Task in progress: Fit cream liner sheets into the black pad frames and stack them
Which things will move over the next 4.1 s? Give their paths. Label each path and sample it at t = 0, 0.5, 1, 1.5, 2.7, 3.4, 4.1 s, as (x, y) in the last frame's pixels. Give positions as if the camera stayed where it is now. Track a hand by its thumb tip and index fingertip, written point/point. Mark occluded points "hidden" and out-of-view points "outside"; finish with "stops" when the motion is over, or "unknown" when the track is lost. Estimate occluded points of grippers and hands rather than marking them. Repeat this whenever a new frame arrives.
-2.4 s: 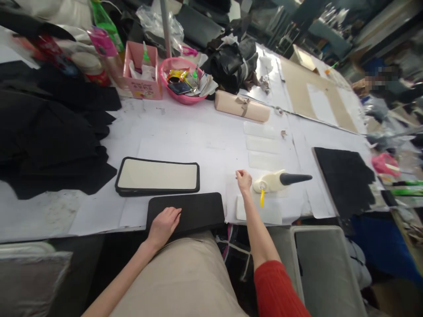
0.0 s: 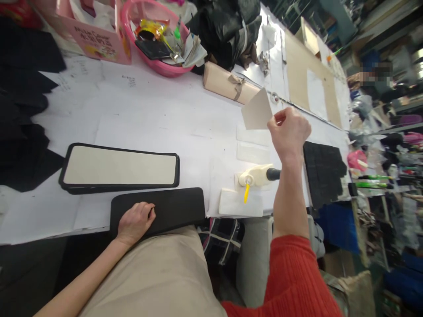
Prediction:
cream liner sheet: (257, 111) (226, 173) (196, 215) (165, 215) (159, 212) (162, 209) (163, 208)
left hand: (152, 210)/(153, 208) (156, 213)/(156, 210) (139, 217)/(143, 216) (106, 236)/(106, 236) (112, 228)/(106, 229) (114, 224)/(110, 226) (115, 222)/(111, 225)
right hand: (274, 116)/(274, 120) (256, 226)/(257, 226) (224, 277)/(228, 273) (205, 220)/(209, 221) (203, 210)/(202, 211) stops

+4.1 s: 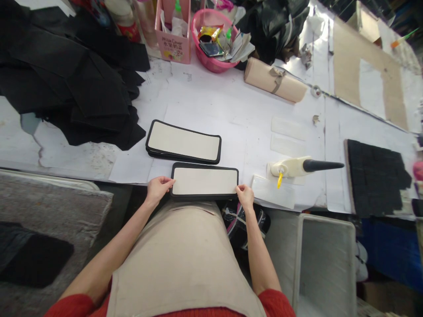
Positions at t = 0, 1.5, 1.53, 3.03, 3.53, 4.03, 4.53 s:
left hand: (177, 180)/(172, 183) (177, 180)/(172, 183) (177, 180)/(172, 183) (176, 180)/(173, 183) (176, 181)/(172, 183) (177, 178)/(173, 176) (192, 186)/(192, 168)

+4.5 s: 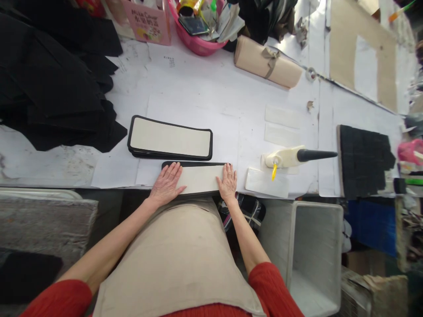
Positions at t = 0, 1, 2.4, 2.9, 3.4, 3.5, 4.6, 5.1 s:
cream liner sheet: (198, 178) (197, 177) (197, 179) (198, 179) (194, 181) (190, 178) (168, 139) (168, 139)
black pad frame: (198, 179) (198, 179) (198, 179) (198, 180) (194, 182) (190, 179) (168, 140) (168, 140)
left hand: (184, 185)/(183, 166) (185, 185)/(183, 166) (181, 186)/(182, 169) (163, 188)/(163, 179) (158, 181)/(156, 177) (154, 176)/(151, 172) (190, 176)/(184, 180) unknown
right hand: (217, 176)/(224, 164) (207, 180)/(212, 167) (213, 183)/(216, 171) (228, 184)/(232, 177) (228, 186)/(229, 181) (226, 183)/(228, 179) (266, 130)/(263, 131) (271, 114)/(269, 116)

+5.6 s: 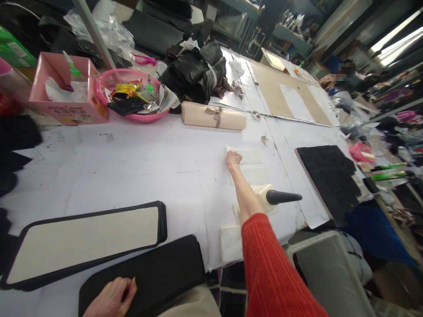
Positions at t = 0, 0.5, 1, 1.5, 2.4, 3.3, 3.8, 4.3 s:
cream liner sheet: (246, 156) (253, 158) (221, 255) outside (137, 301) (137, 289) (141, 283) (145, 277)
right hand: (230, 157)/(230, 156) (272, 166)/(271, 165) outside unknown

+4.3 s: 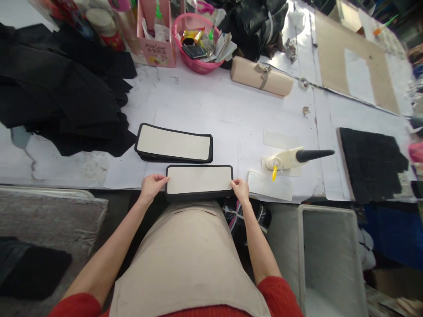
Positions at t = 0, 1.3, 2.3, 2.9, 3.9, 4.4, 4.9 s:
left hand: (170, 178)/(166, 180) (172, 178)/(167, 180) (172, 178)/(167, 180) (172, 178)/(167, 181) (171, 178)/(167, 180) (176, 178)/(175, 172) (188, 184)/(189, 168)
right hand: (233, 183)/(231, 183) (232, 183)/(231, 184) (232, 183)/(231, 184) (232, 183)/(231, 184) (209, 178)/(210, 168) (198, 181)/(202, 167) (219, 179)/(224, 167)

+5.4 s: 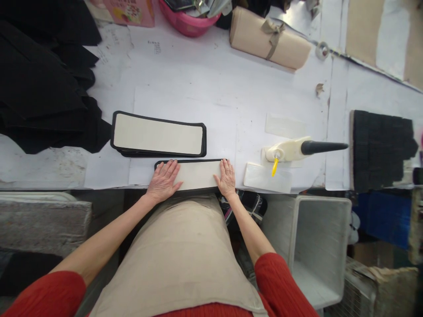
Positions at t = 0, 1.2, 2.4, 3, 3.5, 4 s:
cream liner sheet: (194, 174) (192, 173) (194, 173) (193, 176) (183, 162) (164, 137)
black pad frame: (194, 175) (194, 175) (193, 175) (192, 177) (182, 162) (163, 137)
left hand: (180, 182)/(180, 164) (178, 183)/(178, 166) (156, 186)/(155, 178) (157, 186)/(153, 183) (132, 170)/(129, 165) (113, 135)/(109, 133)
right hand: (214, 174)/(220, 161) (192, 179)/(195, 165) (224, 181)/(228, 173) (227, 179)/(229, 178) (222, 167)/(228, 164) (202, 142)/(206, 138)

